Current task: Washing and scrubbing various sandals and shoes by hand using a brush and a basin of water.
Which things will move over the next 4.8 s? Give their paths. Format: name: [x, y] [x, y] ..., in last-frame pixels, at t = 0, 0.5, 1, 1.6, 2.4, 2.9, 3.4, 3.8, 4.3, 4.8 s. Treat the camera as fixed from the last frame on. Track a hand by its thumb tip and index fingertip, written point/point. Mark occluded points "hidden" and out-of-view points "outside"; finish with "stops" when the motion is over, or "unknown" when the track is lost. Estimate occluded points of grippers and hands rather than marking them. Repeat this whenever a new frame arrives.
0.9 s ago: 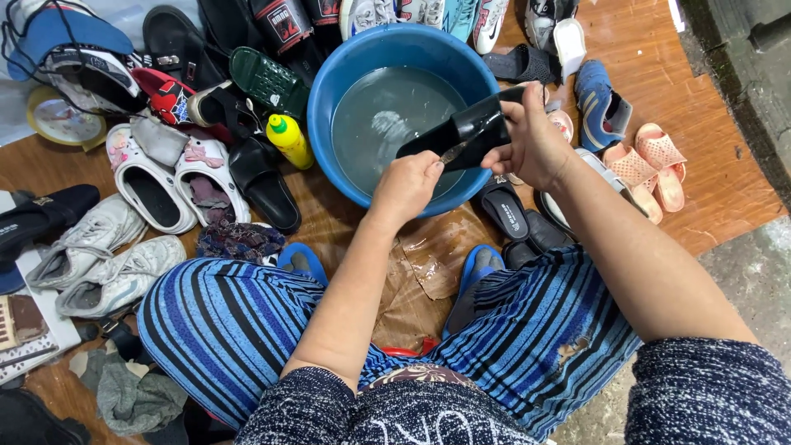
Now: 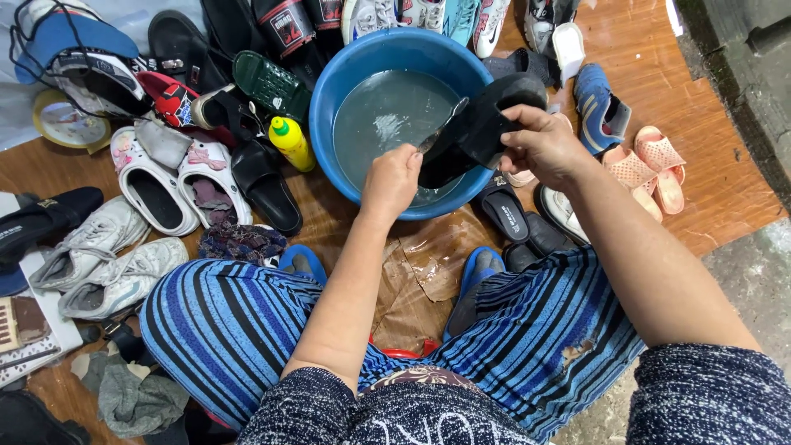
black slide sandal: [480, 127] [482, 115] [477, 116] [487, 105] [491, 107] [496, 104] [489, 113] [490, 103] [496, 103] [497, 96]
small scrubbing brush: [440, 129] [442, 131] [445, 128] [463, 137] [422, 145] [428, 141] [427, 139] [439, 141] [447, 148] [458, 145]
left hand: [418, 154]/[422, 162] [430, 161]/[432, 169] [436, 161]/[438, 166] [450, 166]/[454, 171] [415, 168]/[424, 175] [423, 166]/[432, 172] [424, 169]/[433, 174] [440, 171]/[445, 176] [445, 176]/[450, 179] [448, 180]/[453, 182]
right hand: [507, 137]/[499, 117] [499, 126]/[503, 119] [493, 134]/[494, 129] [501, 123]/[502, 123] [504, 126]/[503, 125] [509, 125]/[507, 123] [506, 119]/[503, 124] [511, 109]/[508, 120] [517, 106]/[513, 119] [520, 102]/[515, 112]

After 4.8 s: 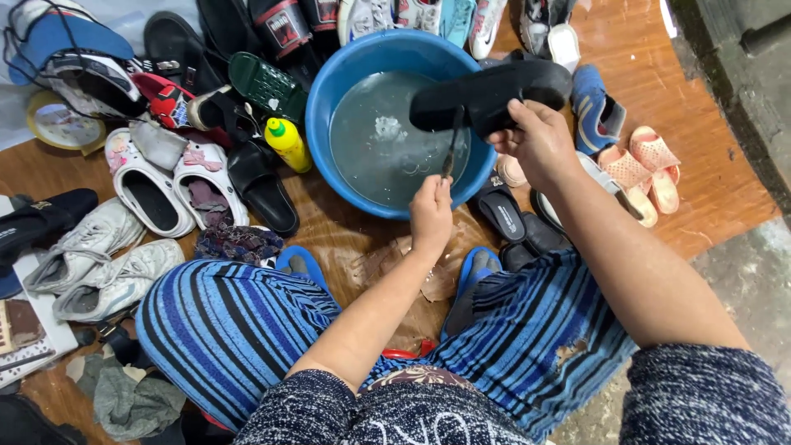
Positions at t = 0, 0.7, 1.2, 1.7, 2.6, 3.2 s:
black slide sandal: [489, 96] [474, 112] [479, 110] [487, 112] [484, 115] [481, 123]
small scrubbing brush: [452, 146] [455, 154] [440, 137] [401, 167] [397, 145] [454, 144]
left hand: [444, 181]/[449, 183] [442, 173]/[451, 178] [429, 167]/[438, 172] [389, 185]/[389, 192] [394, 169]/[396, 168] [447, 167]/[447, 160]
right hand: [513, 102]/[508, 112] [489, 120]/[482, 126] [492, 118]/[487, 123] [499, 119]/[495, 129] [494, 119]/[490, 131] [495, 129]/[487, 141]

